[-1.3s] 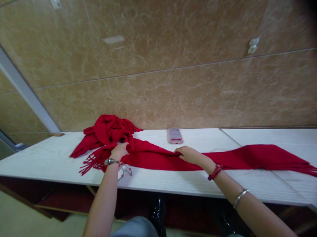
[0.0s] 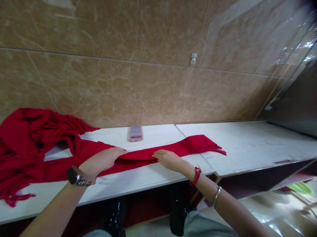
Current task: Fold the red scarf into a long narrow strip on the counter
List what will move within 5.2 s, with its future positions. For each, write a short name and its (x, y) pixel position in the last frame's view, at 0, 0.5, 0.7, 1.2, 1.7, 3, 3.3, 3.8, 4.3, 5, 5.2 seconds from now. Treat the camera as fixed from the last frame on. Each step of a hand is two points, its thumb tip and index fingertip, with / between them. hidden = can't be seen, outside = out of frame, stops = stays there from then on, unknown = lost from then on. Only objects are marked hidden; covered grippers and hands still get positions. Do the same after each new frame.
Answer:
red fringed scarf: (141, 157) (147, 155) (148, 154) (145, 155) (145, 154) (145, 155) (145, 155) (145, 155) (144, 155) (138, 159) (136, 160)
left hand: (114, 159)/(129, 154) (140, 168)/(146, 153) (162, 157)/(161, 147) (168, 158)/(167, 150) (198, 149)/(195, 144) (198, 146)/(200, 145) (200, 148)/(201, 146) (201, 149)/(202, 150) (199, 148)/(199, 148) (125, 168)/(132, 160) (112, 171)/(122, 158)
right hand: (158, 159)/(151, 157) (164, 159)/(158, 149) (177, 145)/(174, 137) (203, 138)/(199, 134) (219, 146)/(207, 139) (215, 144)/(209, 140) (216, 143)/(209, 139) (216, 145)/(208, 143) (220, 140)/(209, 137) (143, 163)/(137, 156) (131, 167)/(126, 158)

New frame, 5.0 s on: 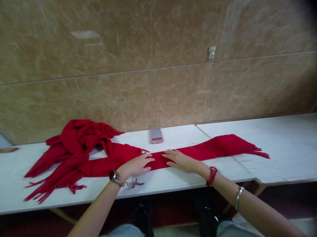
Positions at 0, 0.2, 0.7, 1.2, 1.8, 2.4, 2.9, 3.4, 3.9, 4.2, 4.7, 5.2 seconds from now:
red fringed scarf: (161, 160) (160, 161) (161, 160) (160, 160) (159, 161) (158, 162) (150, 163) (159, 162) (161, 161) (162, 160) stops
left hand: (150, 167)/(156, 161) (139, 170)/(147, 158) (118, 166)/(122, 158) (124, 164)/(135, 152) (62, 157)/(67, 151) (49, 166)/(54, 164) (17, 143)/(0, 149) (54, 172)/(66, 163) (124, 173)/(137, 160) (118, 174)/(137, 166) (143, 171)/(152, 163) (132, 174)/(150, 165)
right hand: (167, 164)/(160, 156) (156, 167)/(150, 159) (145, 169)/(139, 162) (145, 167)/(139, 162) (149, 165)/(141, 160) (150, 167)/(141, 165) (148, 168)/(141, 165) (151, 167)/(141, 165) (150, 165)/(141, 164) (161, 162)/(150, 162) (168, 161)/(157, 160) (170, 166)/(161, 162)

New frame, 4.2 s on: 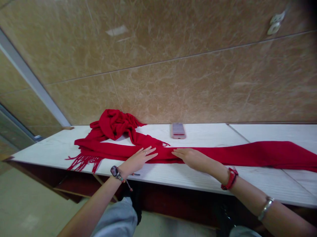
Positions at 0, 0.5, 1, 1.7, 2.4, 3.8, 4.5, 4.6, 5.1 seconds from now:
red fringed scarf: (183, 155) (185, 154) (184, 154) (186, 154) (192, 153) (193, 153) (187, 154) stops
left hand: (141, 159)/(158, 156) (164, 161)/(173, 156) (154, 162)/(170, 158) (179, 158)/(180, 149) (186, 154)/(184, 145) (190, 156)/(189, 148) (181, 159)/(182, 150) (182, 160)/(182, 150) (182, 156)/(182, 150)
right hand: (182, 157)/(171, 154) (190, 157)/(178, 154) (192, 162)/(182, 156) (196, 160)/(191, 150) (208, 155)/(204, 146) (229, 145)/(225, 136) (191, 165)/(187, 153) (193, 163)/(188, 153) (207, 158)/(191, 152)

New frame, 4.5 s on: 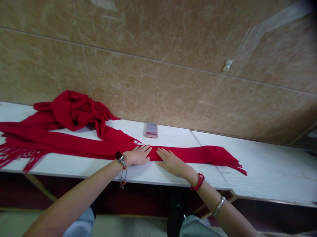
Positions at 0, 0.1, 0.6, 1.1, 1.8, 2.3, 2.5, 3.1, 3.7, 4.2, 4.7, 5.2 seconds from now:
red fringed scarf: (156, 153) (156, 154) (156, 153) (157, 153) (157, 153) (158, 154) (159, 153) (161, 153) (174, 143) (162, 150) (167, 151) (162, 152)
left hand: (149, 158)/(152, 149) (150, 158)/(152, 149) (151, 155)/(151, 149) (156, 149)/(156, 145) (163, 148)/(161, 148) (167, 149)/(166, 148) (171, 149)/(170, 148) (181, 149)/(178, 150) (212, 132)/(208, 133) (231, 140)/(227, 139) (223, 167)/(220, 148) (224, 157)/(221, 149)
right hand: (157, 163)/(156, 152) (159, 162)/(156, 153) (171, 158)/(160, 152) (169, 156)/(167, 157) (171, 159)/(168, 159) (185, 159)/(182, 158) (188, 160)/(184, 159) (187, 160)/(184, 160) (220, 142)/(212, 134) (241, 154)/(229, 144) (236, 157)/(223, 147) (235, 149)/(225, 142)

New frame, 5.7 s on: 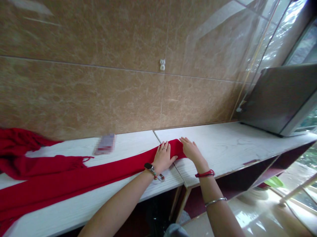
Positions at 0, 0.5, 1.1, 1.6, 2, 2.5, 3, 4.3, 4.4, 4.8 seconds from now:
red fringed scarf: (113, 171) (111, 172) (110, 172) (110, 173) (109, 173) (107, 173) (107, 173) (95, 181) (94, 180) (89, 183)
left hand: (177, 157)/(170, 145) (175, 157)/(167, 145) (174, 156)/(166, 143) (175, 160)/(164, 146) (173, 161)/(162, 144) (173, 162)/(163, 145) (173, 162)/(164, 145) (52, 203)/(62, 177) (38, 205)/(54, 179) (45, 199)/(69, 185)
right hand: (185, 146)/(178, 139) (176, 147)/(172, 143) (173, 142)/(170, 135) (171, 147)/(168, 143) (168, 145)/(166, 142) (169, 149)/(167, 144) (169, 149)/(166, 146) (91, 181)/(90, 172) (92, 180)/(91, 172) (93, 187)/(89, 180)

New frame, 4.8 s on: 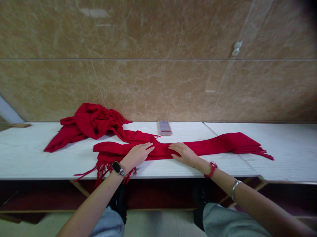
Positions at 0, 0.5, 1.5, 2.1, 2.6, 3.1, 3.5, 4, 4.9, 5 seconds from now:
red fringed scarf: (168, 151) (174, 148) (181, 148) (180, 149) (179, 148) (180, 147) (180, 147) (178, 148) stops
left hand: (146, 153)/(154, 149) (167, 148)/(169, 148) (181, 158)/(179, 148) (180, 157)/(179, 147) (180, 156)/(179, 146) (179, 155)/(178, 146) (180, 155)/(178, 147) (174, 152)/(174, 146) unknown
right hand: (172, 154)/(167, 149) (202, 150)/(194, 147) (196, 154)/(190, 145) (207, 150)/(203, 143) (186, 150)/(184, 143) (188, 147)/(185, 143) (187, 148)/(185, 144) (185, 148)/(183, 143) (206, 149)/(201, 144) (208, 149)/(203, 143)

